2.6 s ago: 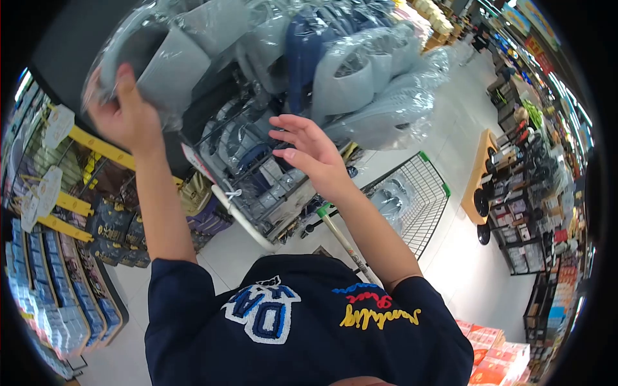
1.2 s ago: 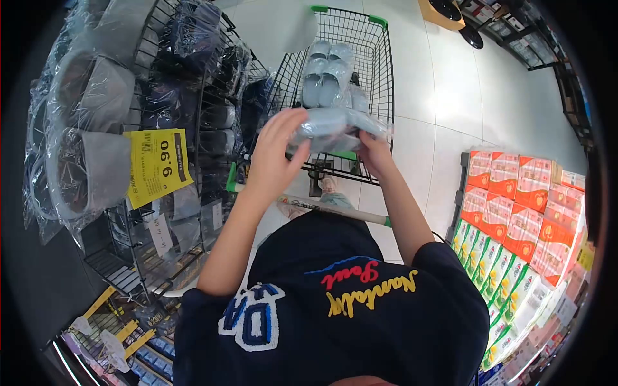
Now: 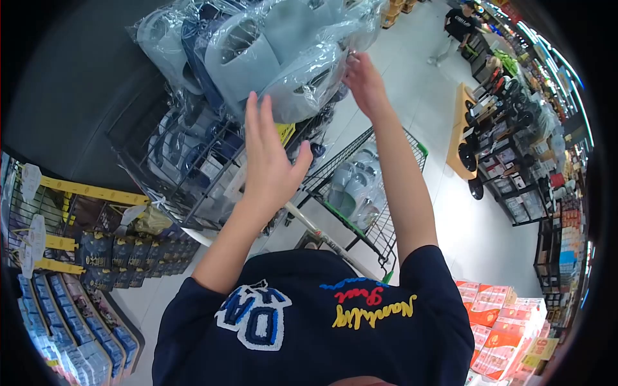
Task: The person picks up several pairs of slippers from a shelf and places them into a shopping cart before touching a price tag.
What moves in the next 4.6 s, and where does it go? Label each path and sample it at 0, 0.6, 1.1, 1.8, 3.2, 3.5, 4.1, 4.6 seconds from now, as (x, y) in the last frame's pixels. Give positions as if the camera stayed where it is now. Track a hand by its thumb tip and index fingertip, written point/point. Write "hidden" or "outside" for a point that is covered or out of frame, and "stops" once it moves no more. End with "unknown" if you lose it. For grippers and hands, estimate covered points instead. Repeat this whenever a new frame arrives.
light gray slippers in plastic bag: (307, 84) (309, 83) (353, 122) (388, 192) (378, 164) (378, 164) hidden hidden
light gray slippers in plastic bag: (246, 53) (246, 53) (246, 53) (246, 53) (246, 53) (246, 53) (297, 69) (363, 123)
left hand: (302, 143)/(267, 99) (307, 158)/(270, 104) (327, 212)/(287, 174) (358, 217)/(347, 170) (333, 223)/(336, 208) (332, 214)/(334, 203) (285, 130)/(237, 96) (336, 196)/(349, 189)
right hand: (360, 56)/(345, 52) (354, 52)/(351, 43) (433, 110)/(410, 92) (436, 196)/(431, 186) (357, 200)/(358, 207) (353, 176)/(355, 176) (311, 63)/(320, 44) (400, 97)/(409, 79)

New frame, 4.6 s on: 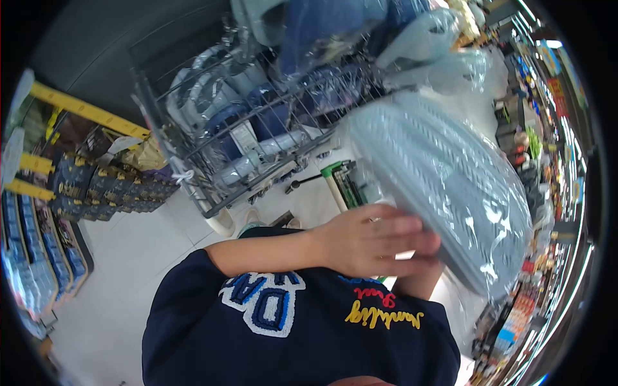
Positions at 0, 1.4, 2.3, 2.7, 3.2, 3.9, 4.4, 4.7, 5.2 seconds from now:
light gray slippers in plastic bag: (442, 188) (374, 179) (374, 168) stops
left hand: (397, 250)/(419, 257) (367, 218)/(364, 209) (351, 206)/(360, 199) (355, 209)/(362, 202) (380, 218)/(385, 215) (371, 208)/(379, 208) (369, 218)/(377, 217) (380, 230)/(387, 228) (371, 224)/(367, 227)
right hand: (471, 172)/(479, 153) (371, 195)/(381, 193) (378, 196)/(371, 208) stops

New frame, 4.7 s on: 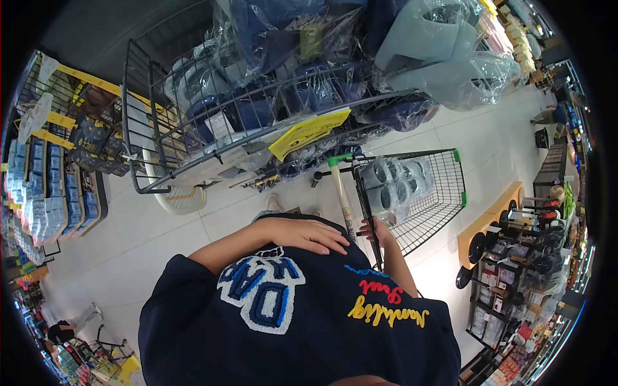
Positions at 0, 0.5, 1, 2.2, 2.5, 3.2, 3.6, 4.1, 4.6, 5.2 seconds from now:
navy blue slippers in plastic bag: (292, 29) (292, 29) (292, 29) outside (307, 7) (457, 205) (434, 225) (398, 217) (409, 220) (409, 220)
left hand: (327, 253)/(343, 254) (323, 244)/(323, 245) (299, 232)/(300, 230) (289, 254)/(303, 240) (286, 215)/(295, 195) (407, 253)/(445, 263) (396, 244)/(416, 234) (385, 236)/(402, 221) (278, 139)/(292, 85) outside
right hand: (372, 217)/(361, 223) (371, 217)/(362, 223) (379, 203)/(379, 203) outside (337, 3)/outside (441, 192)/(455, 178) (440, 242)/(443, 244) (406, 226)/(411, 233) (406, 189)/(410, 181) (380, 158)/(374, 127)

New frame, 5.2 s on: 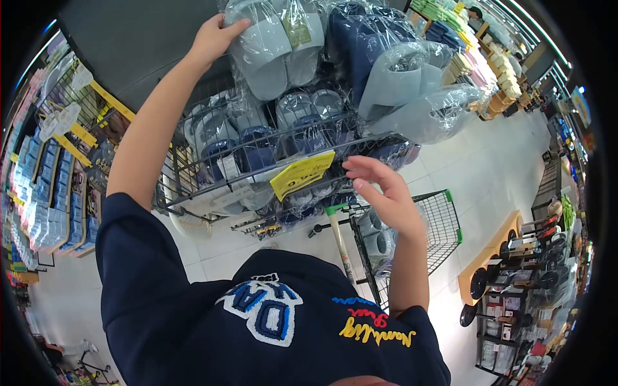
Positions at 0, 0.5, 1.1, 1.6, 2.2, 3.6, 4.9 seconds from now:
light gray slippers in plastic bag: (275, 43) (306, 117) (336, 220) (420, 275) (390, 267) (411, 253) (411, 253)
left hand: (250, 23)/(236, 19) (254, 116)/(271, 98) (335, 323)/(357, 313) (415, 279)/(426, 260) (354, 275)/(359, 261) (348, 249)/(356, 242) (304, 225)/(298, 200)
right hand: (357, 184)/(351, 160) (351, 189)/(363, 157) (406, 254)/(424, 205) (462, 282)/(464, 272) (409, 266)/(419, 260) (374, 252)/(376, 249) (380, 249)/(379, 245)

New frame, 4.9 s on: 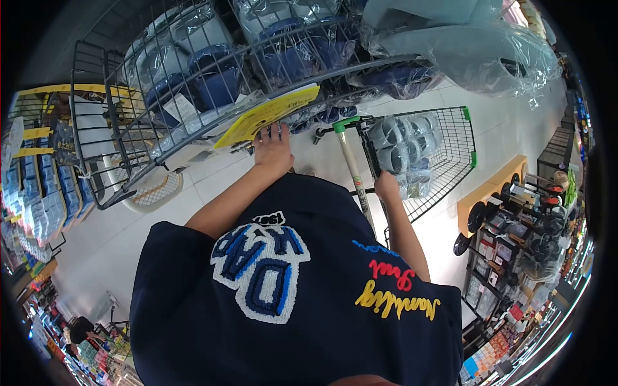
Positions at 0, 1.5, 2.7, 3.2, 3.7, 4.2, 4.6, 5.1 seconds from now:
left hand: (289, 156)/(281, 125) (264, 165)/(248, 136) (299, 141)/(303, 107) (265, 161)/(267, 127) (276, 165)/(266, 131) (279, 152)/(264, 124) (283, 159)/(273, 128) (284, 152)/(277, 121)

